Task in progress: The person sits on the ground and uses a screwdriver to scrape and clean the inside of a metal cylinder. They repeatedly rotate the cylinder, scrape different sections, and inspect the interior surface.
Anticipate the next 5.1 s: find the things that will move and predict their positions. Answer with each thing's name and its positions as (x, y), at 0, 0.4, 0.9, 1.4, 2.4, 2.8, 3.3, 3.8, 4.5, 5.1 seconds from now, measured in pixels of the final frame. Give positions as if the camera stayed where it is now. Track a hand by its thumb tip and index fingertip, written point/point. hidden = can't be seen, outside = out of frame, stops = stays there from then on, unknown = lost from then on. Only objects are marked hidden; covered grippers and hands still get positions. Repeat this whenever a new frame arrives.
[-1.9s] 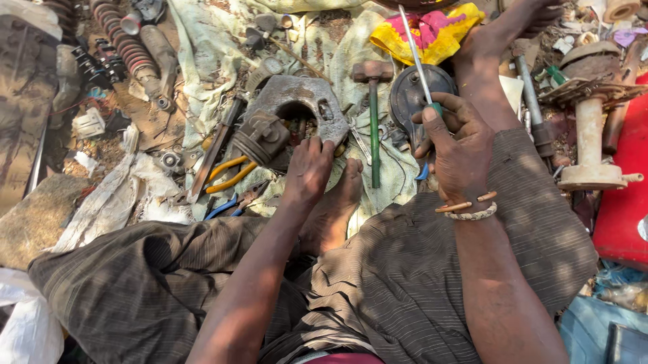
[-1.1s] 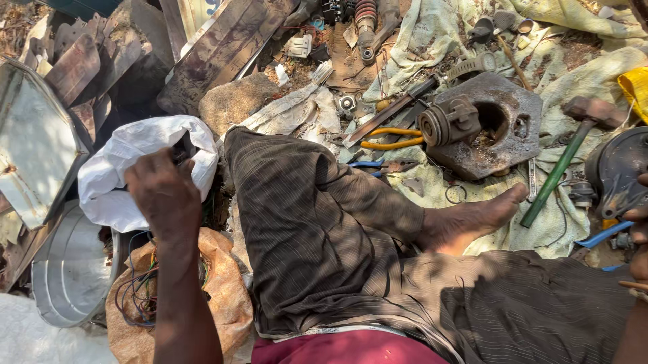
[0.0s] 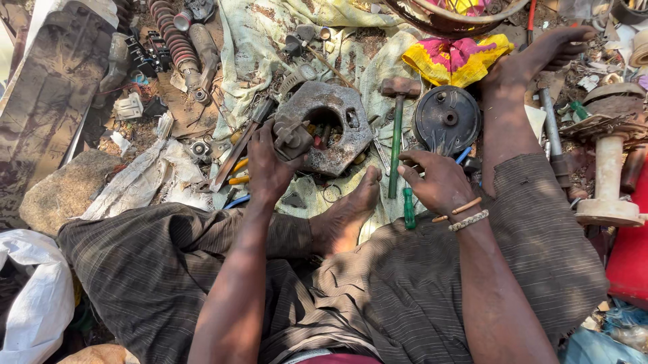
ribbed metal cylinder: (290, 139) (315, 181) (324, 192) (331, 191) (336, 180) (245, 106) (315, 138) (313, 142) (339, 170) (344, 170)
left hand: (310, 160)/(273, 123) (287, 171)/(313, 165) (299, 174)/(340, 170) (305, 173)/(344, 173) (306, 169)/(349, 163) (279, 144)/(226, 114) (334, 153)/(291, 109) (327, 160)/(290, 121) (310, 164)/(352, 162) (318, 167)/(360, 169)
right hand: (399, 169)/(401, 155) (366, 176)/(368, 156) (357, 189)/(353, 171) (360, 184)/(356, 167) (365, 168)/(362, 157) (386, 153)/(382, 144) (400, 149)/(394, 141) (426, 139)/(419, 132) (352, 194)/(370, 150) (350, 192)/(367, 142)

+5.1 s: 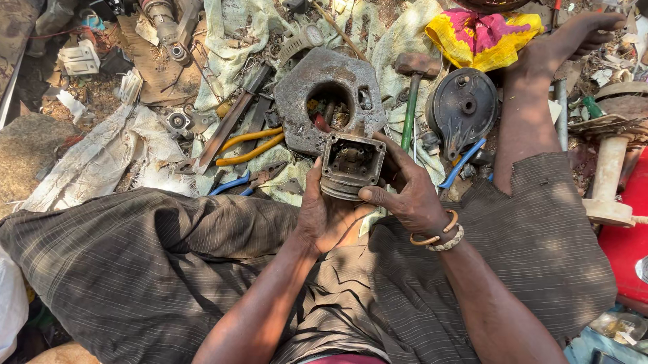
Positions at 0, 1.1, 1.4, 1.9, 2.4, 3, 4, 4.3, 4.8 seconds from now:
green-handled screwdriver: (417, 198) (417, 198) (414, 192) (392, 193) (347, 166) (395, 159) (371, 166) (365, 173) (423, 186)
ribbed metal cylinder: (351, 167) (346, 135) (345, 141) (341, 144) (344, 150) (346, 148) (342, 143) (341, 140) (343, 146)
left hand: (317, 159)/(363, 162) (355, 178)/(313, 121) (357, 173)/(315, 123) (350, 175)/(318, 121) (352, 182)/(324, 121) (352, 180)/(326, 121) (351, 173)/(319, 118) (352, 171)/(315, 119) (348, 179)/(324, 124)
right hand: (361, 194)/(376, 134) (404, 180)/(421, 166) (415, 205)/(430, 191) (426, 205)/(439, 185) (392, 190)/(389, 170) (415, 160)/(416, 161) (392, 191)/(384, 165) (386, 197)/(376, 168) (429, 204)/(439, 188)

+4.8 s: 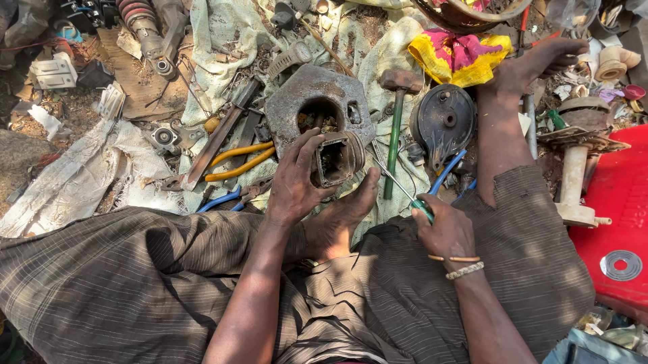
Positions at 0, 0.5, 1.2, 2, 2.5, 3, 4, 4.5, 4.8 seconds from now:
green-handled screwdriver: (408, 196) (390, 185) (390, 185) (390, 185) (390, 185) (390, 185) (390, 185) (390, 185) hidden
ribbed metal cylinder: (337, 159) (348, 185) (364, 206) (328, 164) (338, 151) (358, 126) (370, 173) stops
left hand: (340, 191)/(321, 138) (344, 188)/(328, 159) (381, 230)/(350, 164) (334, 176)/(312, 126) (329, 181)/(324, 118) (347, 155)/(335, 89) (331, 242)/(312, 233) (341, 208)/(322, 199) (345, 226)/(317, 212)
right hand: (413, 213)/(421, 198) (378, 213)/(396, 177) (370, 237)/(375, 186) (370, 208)/(368, 184) (394, 194)/(391, 179) (390, 199)/(389, 180) (542, 348)/(546, 329) outside outside

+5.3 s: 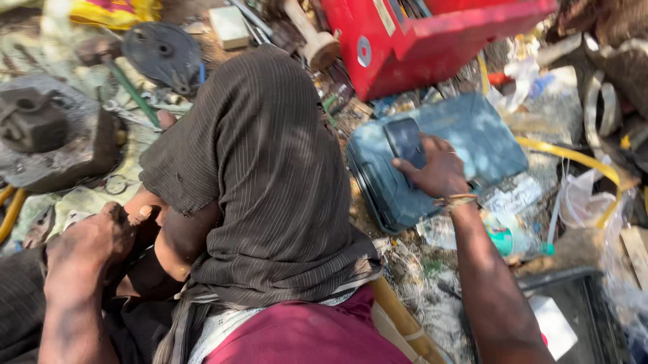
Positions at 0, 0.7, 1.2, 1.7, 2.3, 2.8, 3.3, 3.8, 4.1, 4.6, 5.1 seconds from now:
ribbed metal cylinder: (30, 119) (30, 119) (30, 119) (30, 119) (30, 119) (30, 119) (30, 119) (30, 119) (5, 136) (27, 124) (52, 129)
dark phone in a case: (405, 144) (629, 303) (575, 351) outside hidden hidden hidden hidden hidden hidden hidden
blue plastic tool case: (440, 157) (440, 157) (440, 157) (442, 178) stops
silver open-end wrench: hidden hidden hidden hidden hidden hidden hidden (415, 182) (226, 133) (130, 164) (103, 162)
left hand: (179, 171)/(156, 173) (244, 126)/(241, 125) (205, 113)/(234, 110) (192, 148)/(209, 148) (201, 143)/(209, 148) (209, 143)/(209, 145) (242, 185)/(231, 187) (116, 190)/(97, 185) (107, 164)/(22, 115) (106, 157)/(54, 117) (97, 152)/(73, 117)
right hand: (397, 162)/(424, 132) (589, 300)/(626, 325) (550, 302)/(596, 319) (387, 221)/(440, 217) (482, 109)/(529, 89) (448, 195)/(453, 196) (392, 221)/(404, 218) (408, 204)/(410, 201) (248, 154)/(247, 157) (134, 171)/(133, 177) (108, 159)/(103, 166)

